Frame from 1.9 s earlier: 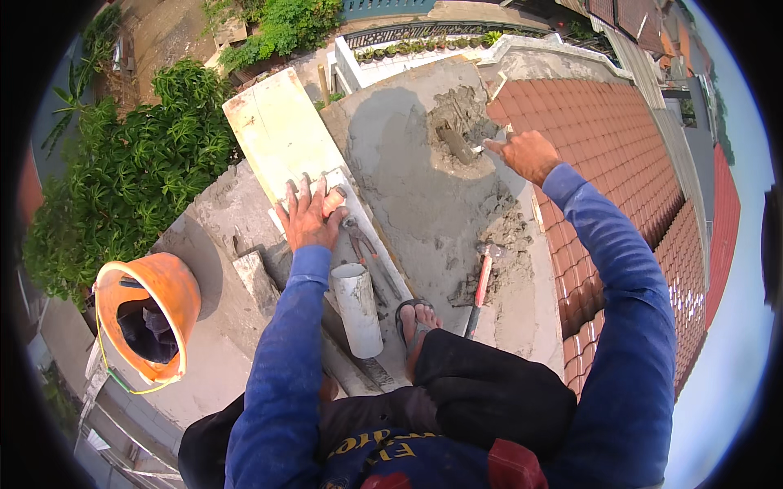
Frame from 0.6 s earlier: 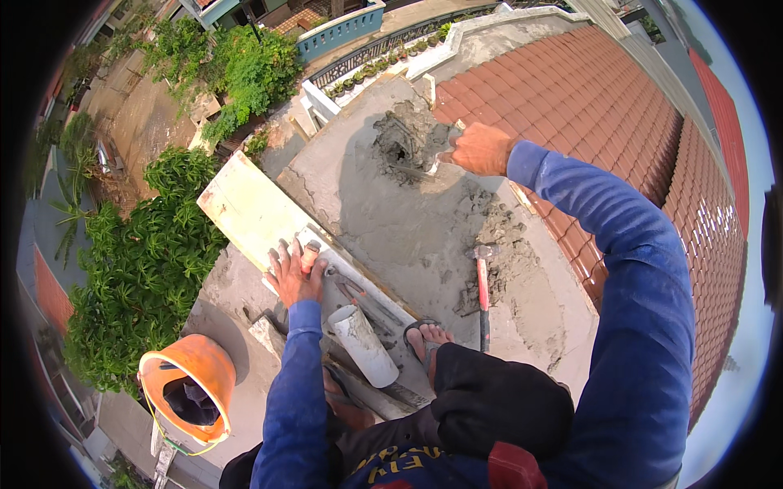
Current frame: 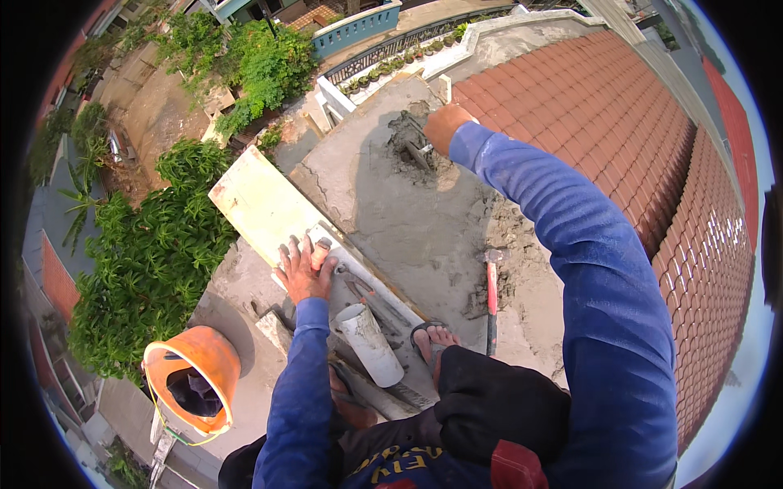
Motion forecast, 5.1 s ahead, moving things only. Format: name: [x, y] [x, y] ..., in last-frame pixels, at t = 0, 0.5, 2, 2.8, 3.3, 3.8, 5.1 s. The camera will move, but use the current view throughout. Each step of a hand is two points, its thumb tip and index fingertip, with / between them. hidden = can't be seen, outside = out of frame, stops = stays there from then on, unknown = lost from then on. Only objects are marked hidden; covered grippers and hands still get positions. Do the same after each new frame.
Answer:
wooden-handled metal trowel: [422, 150] [448, 169] [501, 297] stops
short white PVC pipe: [369, 345] [369, 345] [377, 347] [408, 140] [411, 133] [414, 137] [412, 151]
right hand: [446, 137]/[449, 135] [480, 164]/[476, 156] [371, 344]/[370, 293] [416, 153]/[410, 106] [415, 135]/[433, 88] [435, 143]/[417, 107] [425, 164]/[426, 123]

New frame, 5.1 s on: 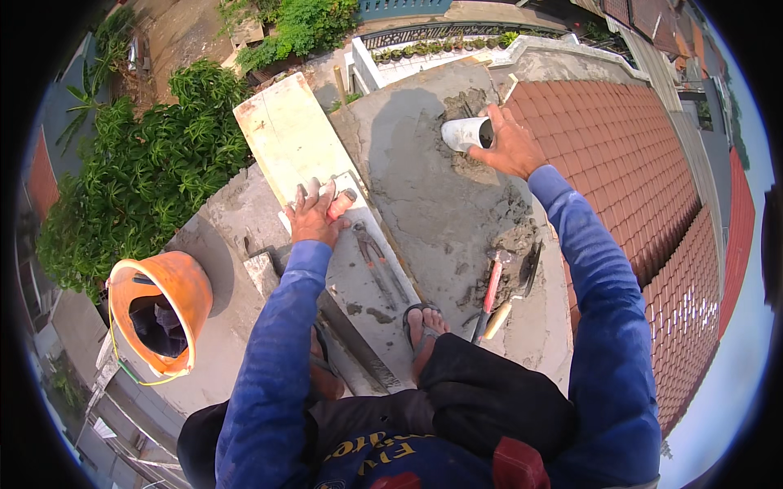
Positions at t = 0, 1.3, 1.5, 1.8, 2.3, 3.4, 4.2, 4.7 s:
short white PVC pipe: [467, 134] [454, 124] [451, 129] [482, 126] [498, 210] [472, 124] [516, 258] [522, 265]
right hand: [475, 151]/[487, 113] [440, 117]/[444, 85] [432, 117]/[439, 83] [498, 120]/[518, 104] [526, 231]/[531, 227] [487, 123]/[502, 101] [509, 296]/[535, 283] [479, 309]/[497, 299]

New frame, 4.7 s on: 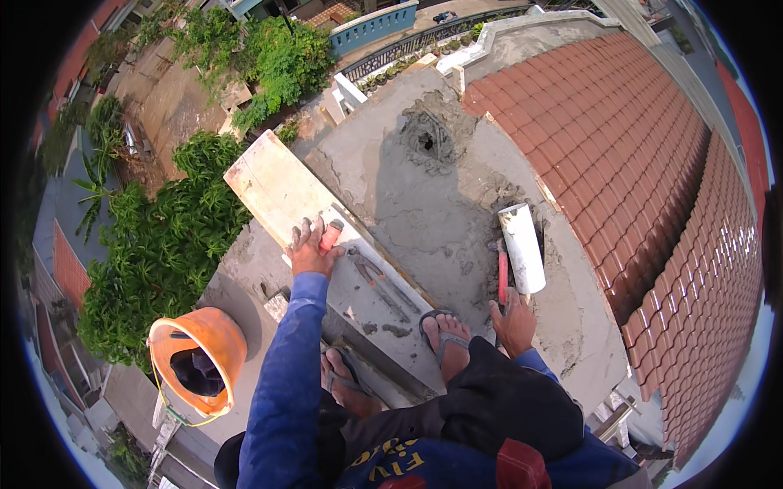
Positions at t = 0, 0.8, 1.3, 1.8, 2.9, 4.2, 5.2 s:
wooden-handled metal trowel: [515, 292] [515, 292] [515, 292] [515, 292] [535, 277] [441, 144] [438, 141]
short white PVC pipe: [522, 248] [522, 248] [537, 251] [454, 296] [379, 331] stops
right hand: [495, 303]/[512, 288] [536, 276]/[559, 267] [536, 280]/[556, 265] [469, 330]/[471, 283] [513, 305]/[526, 301] [464, 159]/[466, 161] [470, 163]/[472, 167]

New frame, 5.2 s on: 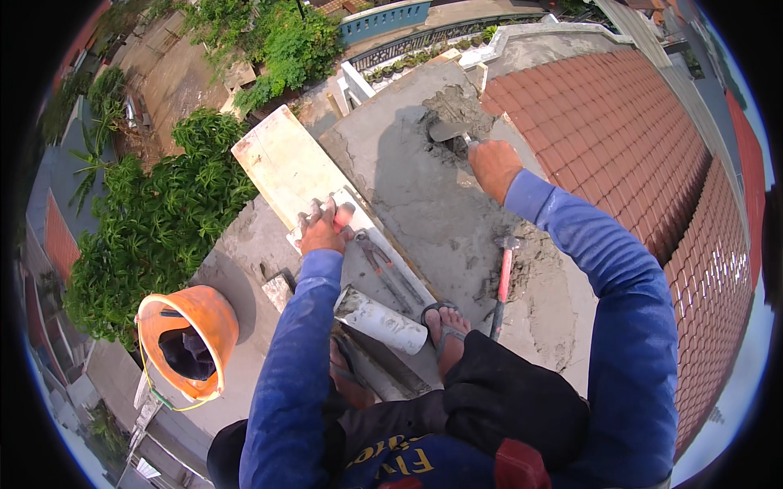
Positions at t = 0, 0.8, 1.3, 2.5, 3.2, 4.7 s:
wooden-handled metal trowel: [459, 134] [457, 143] [454, 132] [445, 140] [449, 115] [460, 117]
right hand: [483, 160]/[485, 164] [496, 164]/[495, 164] [486, 151]/[484, 150] [465, 163]/[472, 154] [499, 135]/[493, 128] [485, 166]/[485, 160]

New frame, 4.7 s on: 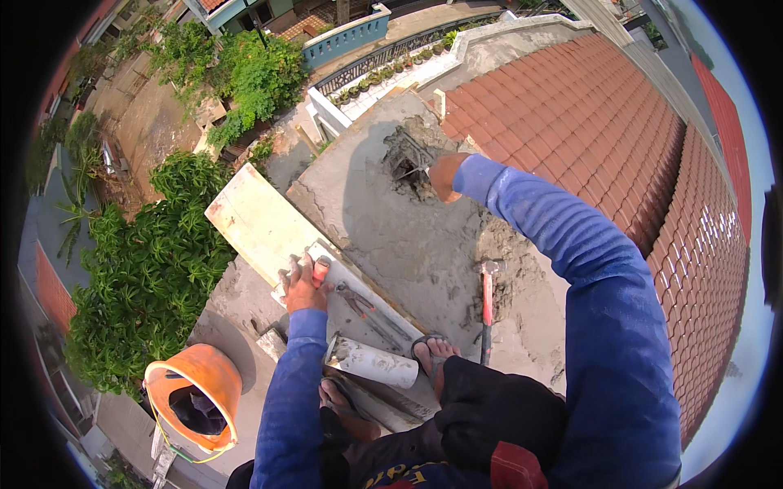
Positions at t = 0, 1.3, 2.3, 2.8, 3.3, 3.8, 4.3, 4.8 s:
wooden-handled metal trowel: [418, 170] [434, 181] [421, 176] [433, 186] [476, 194] [536, 275] stops
red-handled claw hammer: [487, 306] [487, 306] [487, 306] [487, 306] [487, 306] [487, 306] [487, 301] [519, 279]
chisel with red grip: [319, 270] [322, 270] [325, 270] [325, 271] [322, 270] [314, 266] [299, 246] [376, 152]
left hand: [329, 292]/[307, 254] [333, 291]/[311, 254] [336, 292]/[314, 256] [336, 291]/[314, 256] [335, 289]/[313, 253] [324, 284]/[304, 254] [309, 256]/[297, 255] [394, 161]/[382, 149]
right hand: [456, 197]/[455, 190] [467, 215]/[464, 209] [457, 204]/[456, 197] [463, 205]/[464, 201] [500, 241]/[498, 219] [530, 295]/[542, 289] [476, 332]/[492, 322] [513, 313]/[511, 318]

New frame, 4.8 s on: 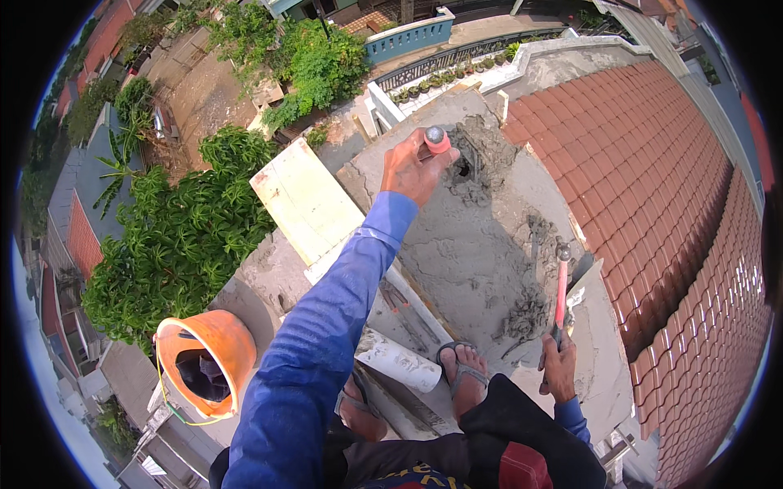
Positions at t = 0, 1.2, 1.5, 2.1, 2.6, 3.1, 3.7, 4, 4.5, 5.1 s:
red-handled claw hammer: [560, 298] [525, 176] [529, 155] [506, 179] [509, 175] [536, 172] [535, 185] [528, 186] [520, 164] [522, 173]
chisel with red grip: [436, 143] [458, 155] [456, 155] [467, 156] [471, 159] [460, 149] [461, 132] [466, 155] [465, 152] [460, 164]
left hand: [453, 155]/[442, 141] [467, 167]/[461, 151] [463, 167]/[458, 152] [472, 168]/[471, 149] [468, 170]/[469, 155] [466, 161]/[463, 142] [470, 145]/[463, 131] [471, 161]/[460, 152] [473, 166]/[460, 150] [467, 176]/[455, 158]
right hand: [547, 334]/[543, 339] [528, 229]/[533, 229] [529, 221]/[537, 219] [520, 230]/[527, 230] [523, 228]/[531, 228] [540, 224]/[540, 229] [539, 238]/[539, 243] [535, 233]/[536, 244] [532, 223]/[540, 221] [535, 225]/[541, 231]

